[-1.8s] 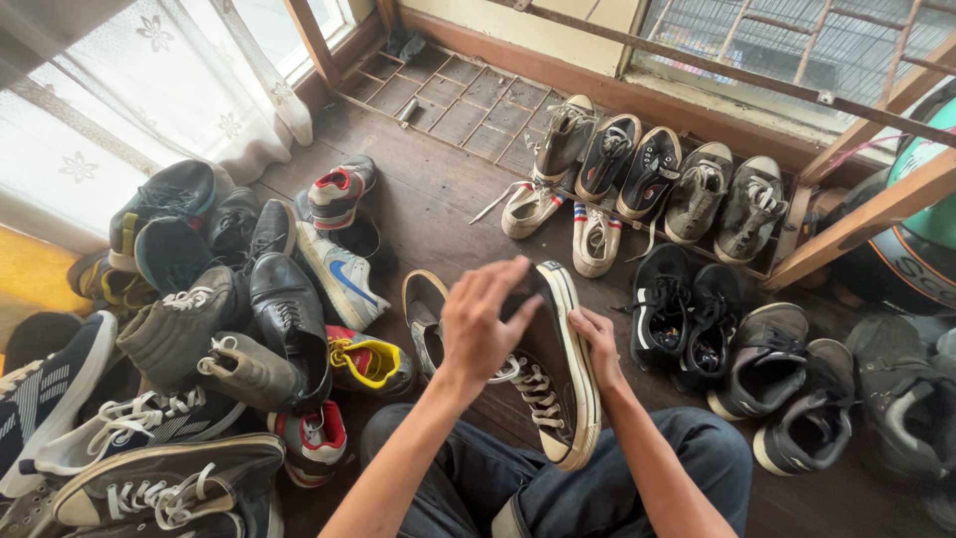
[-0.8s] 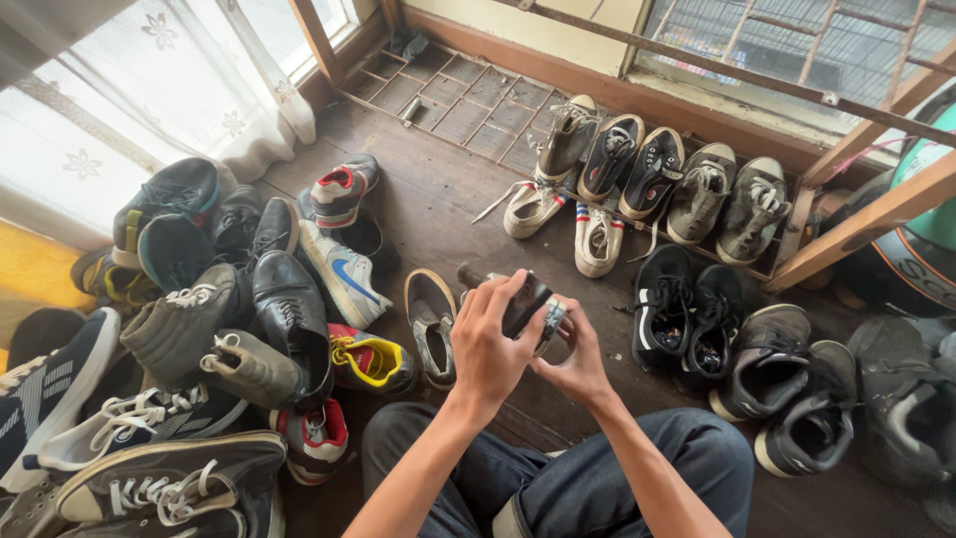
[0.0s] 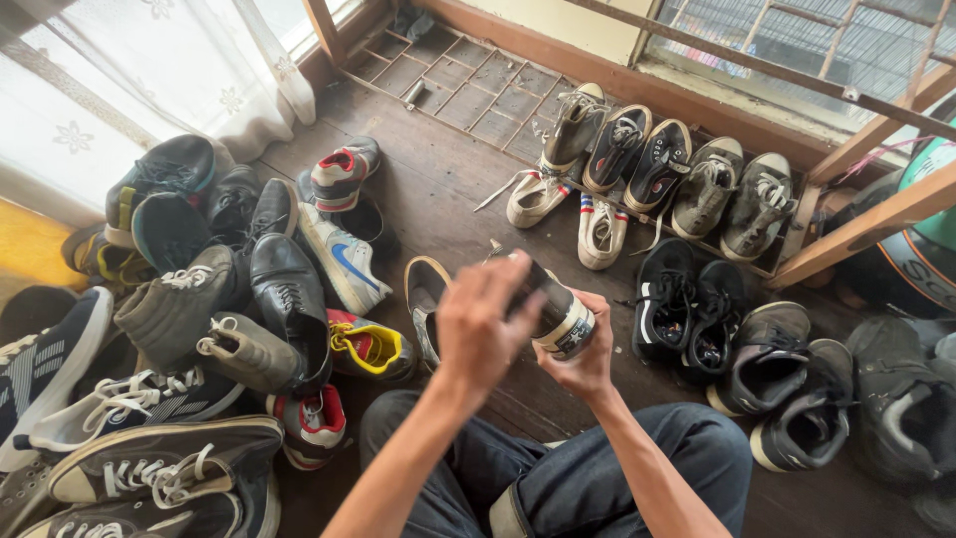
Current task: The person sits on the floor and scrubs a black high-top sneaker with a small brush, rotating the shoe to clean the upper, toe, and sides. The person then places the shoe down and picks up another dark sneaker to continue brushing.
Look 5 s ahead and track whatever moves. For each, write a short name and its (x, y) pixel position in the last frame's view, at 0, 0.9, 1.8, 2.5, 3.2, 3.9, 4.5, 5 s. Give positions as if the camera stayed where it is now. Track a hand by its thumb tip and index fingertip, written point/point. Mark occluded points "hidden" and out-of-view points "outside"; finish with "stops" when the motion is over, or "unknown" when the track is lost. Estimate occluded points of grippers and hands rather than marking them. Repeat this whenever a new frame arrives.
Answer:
black high-top sneaker: (553, 311) (549, 296) (555, 309) (554, 279) (568, 278) (591, 277) (587, 325) (569, 335)
small black shoe brush: (515, 294) (553, 327) (515, 290) (532, 329) (528, 328) (465, 317) (519, 360) (511, 332)
left hand: (538, 295)/(521, 256) (567, 337)/(559, 295) (536, 289)/(518, 253) (552, 339)/(540, 296) (546, 336)/(535, 297) (483, 321)/(467, 297) (502, 328)/(526, 321) (529, 342)/(508, 307)
right hand: (537, 343)/(572, 294) (539, 347)/(573, 298) (539, 347)/(568, 302) (571, 330)/(583, 300) (584, 327)/(598, 291) (632, 308)/(628, 286) (621, 290)/(580, 278) (594, 302)/(572, 313)

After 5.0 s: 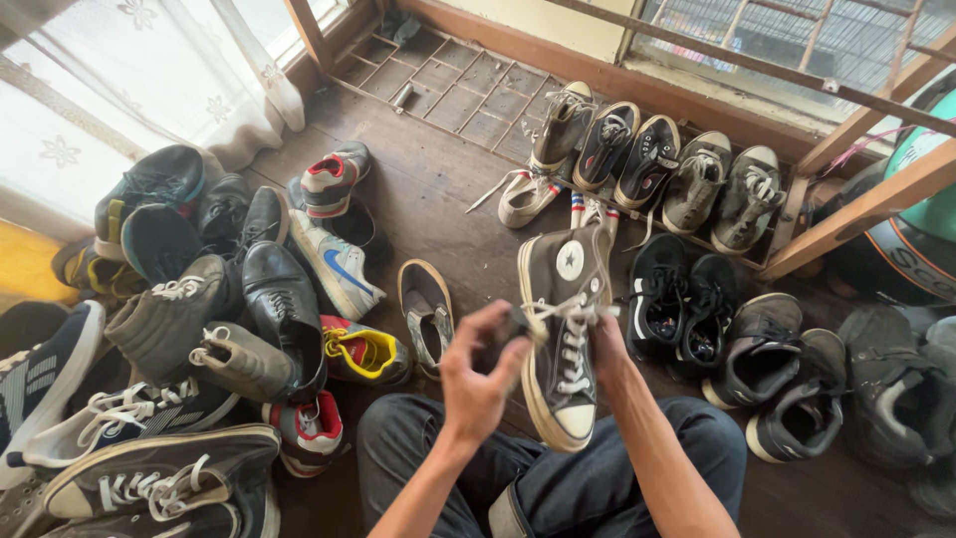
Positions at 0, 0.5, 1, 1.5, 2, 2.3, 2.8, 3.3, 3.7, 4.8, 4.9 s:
black high-top sneaker: (563, 336) (566, 349) (556, 355) (561, 356) (560, 353) (560, 356) (557, 357) (555, 355) (560, 358) (556, 356) (552, 358)
small black shoe brush: (505, 336) (516, 320) (489, 288) (514, 300) (533, 332) (544, 334) (533, 324) (528, 297) (549, 324) (481, 285) (476, 286)
left hand: (523, 346)/(502, 311) (535, 329)/(520, 289) (509, 295)/(489, 255) (531, 310)/(519, 271) (549, 347)/(550, 301) (558, 351)/(560, 303) (546, 337)/(544, 292) (541, 309)/(528, 266) (561, 338)/(556, 292) (504, 282)/(503, 284) (503, 282)/(501, 283)
right hand: (588, 303)/(566, 315) (590, 313)/(553, 328) (579, 311)/(549, 318) (591, 306)/(553, 318) (587, 308)/(557, 317) (587, 308)/(560, 313) (580, 309)/(560, 319) (586, 307)/(559, 315) (592, 306)/(563, 313) (554, 328)/(550, 300) (558, 328)/(555, 301)

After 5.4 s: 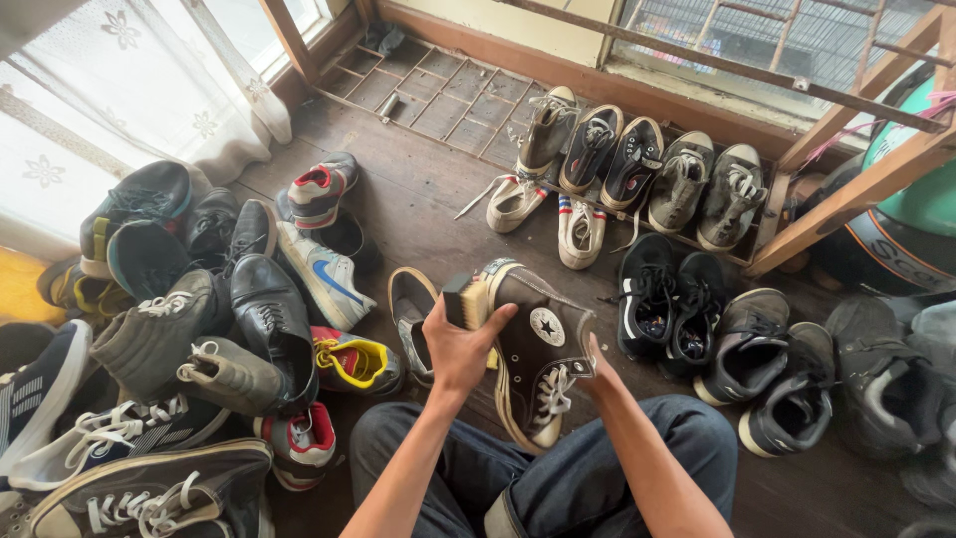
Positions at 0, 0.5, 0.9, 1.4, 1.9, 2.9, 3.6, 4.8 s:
black high-top sneaker: (535, 353) (530, 329) (540, 337) (527, 306) (515, 305) (518, 298) (524, 298) (537, 329)
small black shoe brush: (466, 302) (468, 300) (495, 301) (541, 318) (559, 336) (542, 315) (532, 323) (498, 294)
left hand: (513, 305)/(481, 281) (512, 299)/(475, 279) (499, 299)/(480, 279) (558, 324)/(531, 295) (577, 346)/(555, 307) (558, 326)/(532, 292) (549, 332)/(523, 301) (519, 292)/(486, 274)
right hand: (552, 328)/(543, 313) (576, 300)/(563, 301) (581, 296)/(564, 298) (578, 297)/(560, 304) (580, 298)/(563, 306) (573, 305)/(554, 310) (579, 300)/(561, 301) (589, 298)/(569, 297)

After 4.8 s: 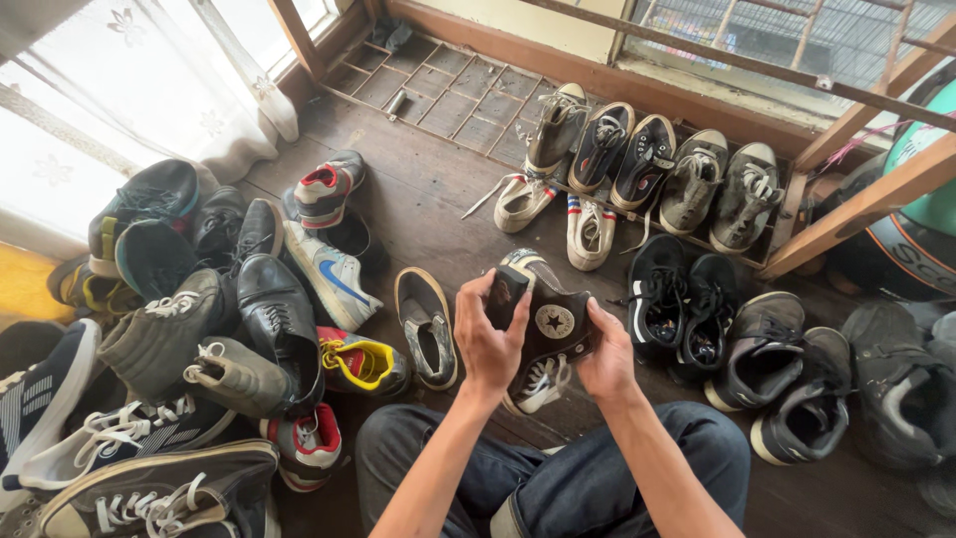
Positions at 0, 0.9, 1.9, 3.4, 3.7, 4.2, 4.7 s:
black high-top sneaker: (544, 332) (541, 306) (553, 306) (555, 322) (550, 352) (531, 331) (540, 321)
small black shoe brush: (505, 297) (564, 335) (559, 328) (477, 341) (478, 343) (464, 341) (451, 331)
left hand: (527, 295)/(493, 277) (581, 345)/(550, 310) (578, 338)/(548, 310) (476, 323)/(470, 309) (502, 344)/(503, 285) (465, 311)/(480, 296) (416, 305)/(427, 284)
right hand: (596, 302)/(576, 300) (599, 300)/(577, 301) (607, 299)/(584, 301) (612, 296)/(592, 297) (607, 299)/(589, 303) (586, 321)/(561, 305) (567, 318)/(549, 319)

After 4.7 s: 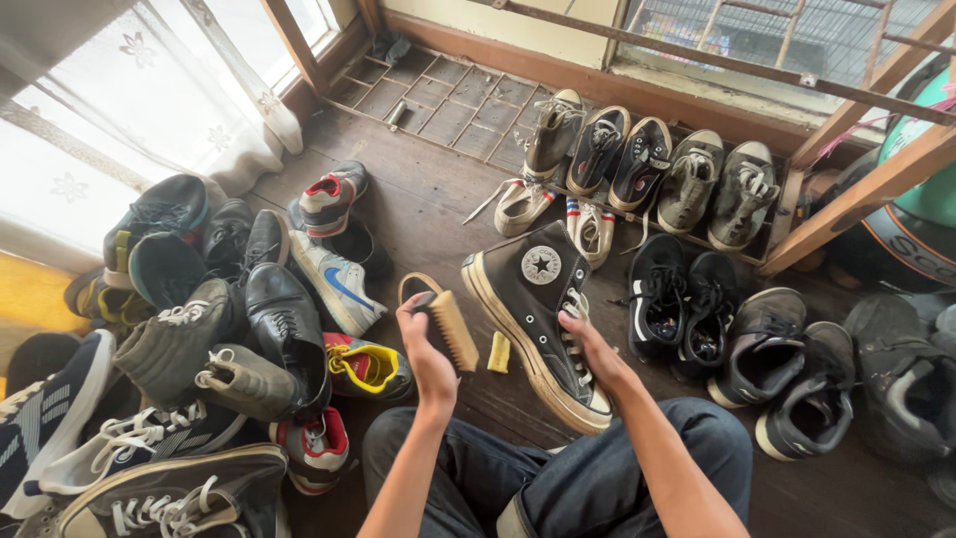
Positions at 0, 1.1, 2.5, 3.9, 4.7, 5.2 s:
black high-top sneaker: (538, 320) (541, 310) (560, 301) (555, 312) stops
small black shoe brush: (450, 330) (554, 361) (551, 349) (518, 304) (553, 337) (531, 339)
left hand: (414, 305)/(425, 285) (559, 382)/(563, 338) (574, 360)/(572, 319) (551, 309)/(541, 263) (558, 357)/(560, 313) (555, 350)/(553, 304)
right hand: (564, 315)/(547, 318) (560, 313)/(559, 320) (587, 292)/(571, 296) (576, 300)/(562, 302) (569, 309)/(563, 313) (575, 303)/(554, 307)

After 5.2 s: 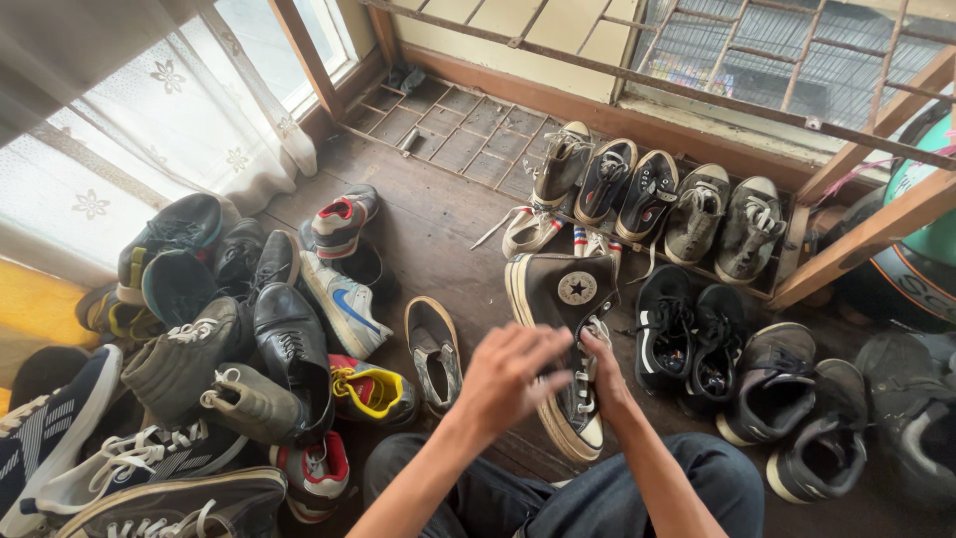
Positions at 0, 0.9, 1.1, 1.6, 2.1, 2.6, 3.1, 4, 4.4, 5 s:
black high-top sneaker: (562, 336) (568, 333) (570, 331) (563, 336) (558, 340) (551, 348) (552, 351) (545, 357) (550, 358) (558, 344)
small black shoe brush: (544, 368) (577, 407) (561, 371) (537, 366) (528, 365) (529, 361) (471, 304) (483, 323) (488, 328) (501, 320)
left hand: (568, 380)/(567, 333) (585, 431)/(591, 386) (575, 388)/(572, 345) (561, 382)/(557, 337) (553, 376)/(547, 335) (555, 374)/(547, 329) (499, 308)/(483, 279) (521, 338)/(504, 301) (528, 344)/(511, 306) (504, 323)/(497, 300)
right hand: (587, 333)/(566, 336) (594, 329)/(572, 331) (596, 327)/(575, 332) (589, 328)/(567, 338) (581, 330)/(567, 334) (575, 337)/(560, 338) (581, 343)/(556, 342) (602, 325)/(602, 318) (595, 331)/(584, 331) (611, 320)/(583, 313)

